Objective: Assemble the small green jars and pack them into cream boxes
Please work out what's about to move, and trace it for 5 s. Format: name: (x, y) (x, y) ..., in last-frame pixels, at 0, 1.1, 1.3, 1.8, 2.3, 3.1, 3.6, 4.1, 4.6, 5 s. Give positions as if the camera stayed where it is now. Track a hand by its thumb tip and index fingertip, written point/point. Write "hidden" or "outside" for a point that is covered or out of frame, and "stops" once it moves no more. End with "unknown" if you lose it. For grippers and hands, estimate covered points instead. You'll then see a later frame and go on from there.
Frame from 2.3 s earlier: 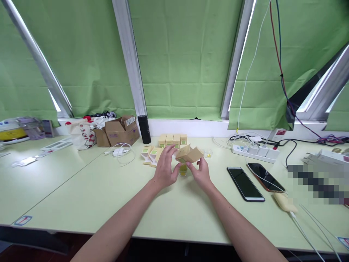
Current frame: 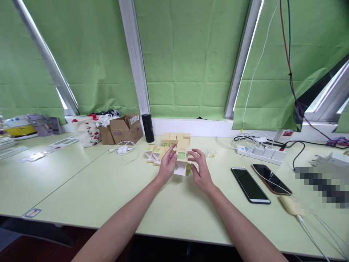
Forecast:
cream cardboard box: (181, 156) (185, 160) (184, 160) (185, 160) (188, 160) (186, 159) stops
left hand: (177, 154)/(176, 144) (184, 162)/(182, 152) (183, 161)/(182, 152) (183, 160)/(182, 152) (186, 166)/(185, 150) (185, 164)/(183, 151) (183, 161)/(181, 152) (182, 160)/(181, 152) (182, 160)/(180, 152) (185, 163)/(181, 153)

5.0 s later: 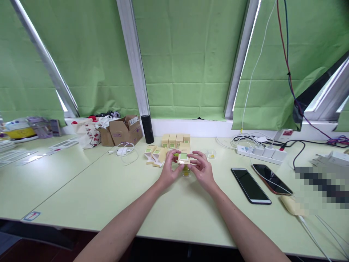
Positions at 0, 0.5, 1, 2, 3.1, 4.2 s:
cream cardboard box: (184, 158) (183, 158) (184, 158) (184, 151) (177, 161) (181, 166)
small green jar: (186, 171) (186, 171) (186, 171) (186, 171) (190, 168) (193, 166)
left hand: (184, 164)/(181, 154) (184, 162)/(181, 154) (184, 162)/(181, 155) (182, 160)/(177, 152) (177, 165)/(173, 158) (175, 160)/(177, 154)
right hand: (188, 164)/(188, 157) (188, 164)/(188, 157) (188, 163)/(188, 158) (186, 165)/(183, 161) (194, 172)/(191, 162) (195, 171)/(193, 163)

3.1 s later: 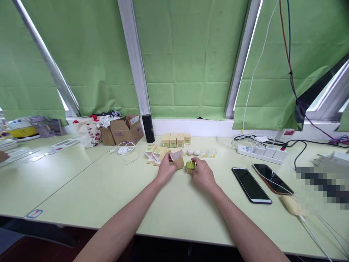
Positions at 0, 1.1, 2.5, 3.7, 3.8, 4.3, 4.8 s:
cream cardboard box: (177, 160) (181, 166) (186, 171) stops
small green jar: (190, 167) (193, 166) (189, 158) (186, 168) stops
left hand: (177, 164)/(174, 157) (176, 159)/(177, 153) (180, 164)/(183, 156) stops
right hand: (194, 171)/(191, 161) (196, 170)/(193, 162) (192, 163)/(190, 155) (189, 165)/(187, 166) (188, 165)/(187, 166) (188, 165)/(186, 168) (192, 164)/(188, 165)

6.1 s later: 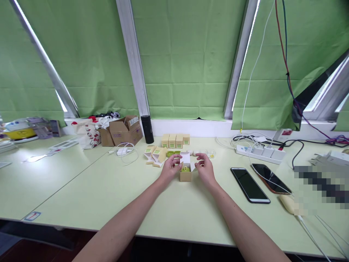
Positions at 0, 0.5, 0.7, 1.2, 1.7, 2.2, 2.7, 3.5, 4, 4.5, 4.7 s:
right hand: (196, 164)/(196, 156) (195, 164)/(195, 156) (194, 164)/(195, 156) (190, 164)/(193, 157) (189, 165)/(192, 158) (189, 165)/(191, 158) (189, 165)/(191, 159) (192, 166)/(190, 162) (190, 168)/(190, 167) (190, 171)/(190, 169) (191, 172)/(190, 170)

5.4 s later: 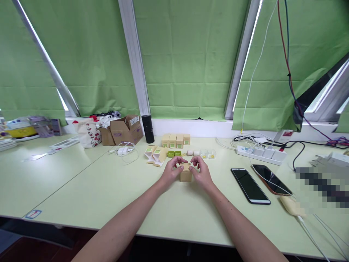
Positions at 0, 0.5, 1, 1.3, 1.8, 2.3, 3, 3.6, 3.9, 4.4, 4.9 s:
cream cardboard box: (186, 173) (186, 173) (186, 171) (186, 170) (187, 169) (187, 168) (189, 168) (188, 136) (188, 143) (188, 142) (187, 140)
left hand: (185, 167)/(185, 163) (185, 169)/(186, 163) (185, 167)/(185, 161) (181, 165)/(182, 159) (178, 165)/(180, 159) (178, 162)/(179, 159) (186, 170)/(193, 158) (185, 141)/(192, 132) (187, 145)/(192, 137) (190, 148)/(193, 140) (193, 153)/(192, 147)
right hand: (191, 168)/(192, 164) (191, 169)/(191, 164) (193, 170)/(193, 160) (193, 169)/(193, 157) (195, 167)/(194, 157) (196, 165)/(195, 164) (196, 168)/(194, 165) (195, 170)/(193, 171) stops

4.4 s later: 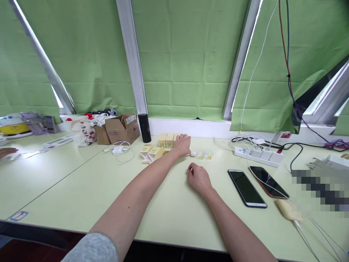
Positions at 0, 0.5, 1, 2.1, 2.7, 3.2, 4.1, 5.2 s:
green jar lid: (166, 155) (166, 155) (166, 155) (166, 155) (166, 155) (167, 155) (182, 167) (182, 162)
left hand: (187, 149)/(190, 140) (190, 154)/(190, 148) (191, 152)/(189, 146) (194, 149)/(190, 142) (168, 154)/(169, 151) (164, 158)/(167, 156) (177, 170)/(181, 173) (178, 168)/(182, 159)
right hand: (191, 171)/(189, 172) (191, 171)/(189, 172) (190, 172)/(189, 172) (190, 172)/(189, 172) (190, 172)/(188, 173) (190, 172)/(189, 172) (185, 172)/(184, 161) (184, 167)/(188, 157)

